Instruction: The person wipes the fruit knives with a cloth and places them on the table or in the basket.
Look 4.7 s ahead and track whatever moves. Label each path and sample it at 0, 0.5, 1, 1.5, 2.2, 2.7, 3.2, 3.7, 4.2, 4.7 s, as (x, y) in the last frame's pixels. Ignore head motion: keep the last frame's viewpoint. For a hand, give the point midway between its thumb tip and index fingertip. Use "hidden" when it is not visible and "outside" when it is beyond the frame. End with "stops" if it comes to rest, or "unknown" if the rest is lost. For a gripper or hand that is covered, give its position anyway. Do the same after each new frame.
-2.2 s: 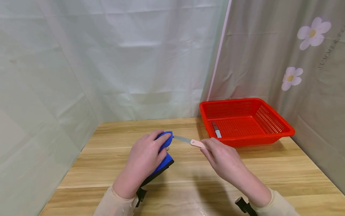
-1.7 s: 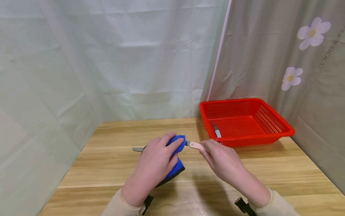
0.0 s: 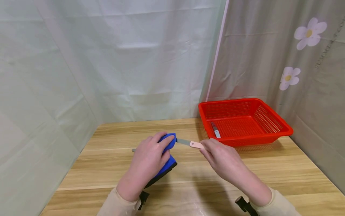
blue cloth with black edge: (167, 159) (164, 158) (164, 158) (165, 158) (168, 158) (175, 163) (181, 167) (182, 168) (178, 166) (173, 163)
pink-handled fruit knife: (192, 144) (194, 142) (196, 143) (195, 145) (195, 145) (195, 146) (194, 150) stops
left hand: (166, 144) (162, 143) (162, 142) (163, 142) (165, 142) (174, 148) (181, 153) (182, 155) (177, 152) (172, 149)
right hand: (194, 151) (195, 149) (198, 148) (200, 152) (195, 151) (195, 153) (193, 157) stops

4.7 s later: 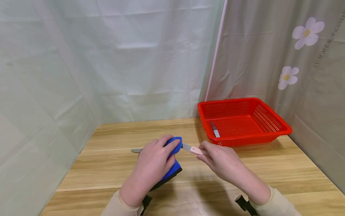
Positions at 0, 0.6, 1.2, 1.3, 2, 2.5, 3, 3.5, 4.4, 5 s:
blue cloth with black edge: (172, 163) (167, 160) (167, 158) (172, 161) (182, 168) (178, 166) (173, 163) (169, 161) stops
pink-handled fruit knife: (193, 149) (194, 149) (194, 148) (194, 149) (195, 151) (193, 150) (193, 150) (193, 150) (198, 144) (212, 130)
left hand: (172, 148) (165, 144) (165, 143) (170, 146) (181, 154) (176, 152) (171, 148) (167, 145) (163, 143) (165, 145)
right hand: (193, 156) (194, 156) (194, 156) (194, 156) (193, 157) (193, 157) (193, 157) (193, 157) (199, 151) (213, 137)

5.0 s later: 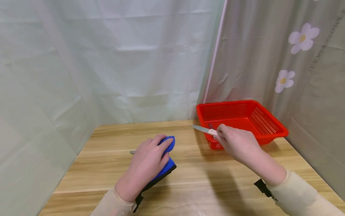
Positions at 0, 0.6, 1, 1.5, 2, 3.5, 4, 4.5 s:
pink-handled fruit knife: (211, 131) (222, 123) (226, 122) (228, 124) (225, 126) (222, 130) stops
right hand: (212, 139) (225, 129) (226, 127) (226, 127) (223, 131) (218, 139) (218, 136) unknown

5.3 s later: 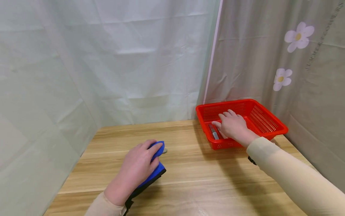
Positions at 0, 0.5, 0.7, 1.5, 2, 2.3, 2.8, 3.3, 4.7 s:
blue cloth with black edge: (156, 166) (151, 165) (149, 165) (140, 167) (136, 168) (134, 168) (133, 170) (133, 170) (140, 168)
green-handled fruit knife: (165, 151) (165, 151) (165, 151) (165, 151) (165, 151) (165, 151) (165, 151) (151, 147) (158, 149)
left hand: (154, 150) (148, 151) (146, 150) (137, 152) (132, 153) (130, 154) (130, 155) (130, 156) (137, 154)
right hand: (211, 120) (199, 123) (195, 125) (172, 138) (161, 145) (157, 148) (152, 152) (151, 156) (164, 154)

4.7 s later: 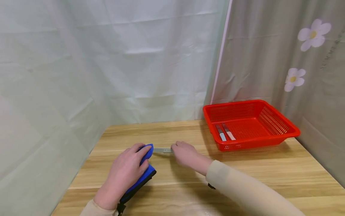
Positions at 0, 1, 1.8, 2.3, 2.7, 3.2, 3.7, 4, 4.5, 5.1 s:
blue cloth with black edge: (146, 167) (162, 163) (175, 162) (179, 164) (179, 165) (175, 163) (170, 160) (167, 158) (164, 156) (178, 164)
green-handled fruit knife: (164, 151) (187, 149) (190, 147) stops
left hand: (143, 153) (160, 147) (173, 148) (179, 151) (179, 152) (175, 149) (169, 146) (166, 145) (162, 142) (177, 150)
right hand: (170, 154) (190, 153) (193, 153) stops

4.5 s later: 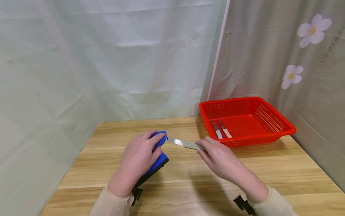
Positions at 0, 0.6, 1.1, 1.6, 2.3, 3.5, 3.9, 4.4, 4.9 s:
blue cloth with black edge: (158, 155) (173, 163) (175, 164) (171, 162) (163, 157) (159, 154) (160, 154) (161, 155) (172, 163)
left hand: (156, 140) (172, 149) (174, 151) (169, 148) (162, 143) (156, 138) (157, 138) (159, 140) (171, 148)

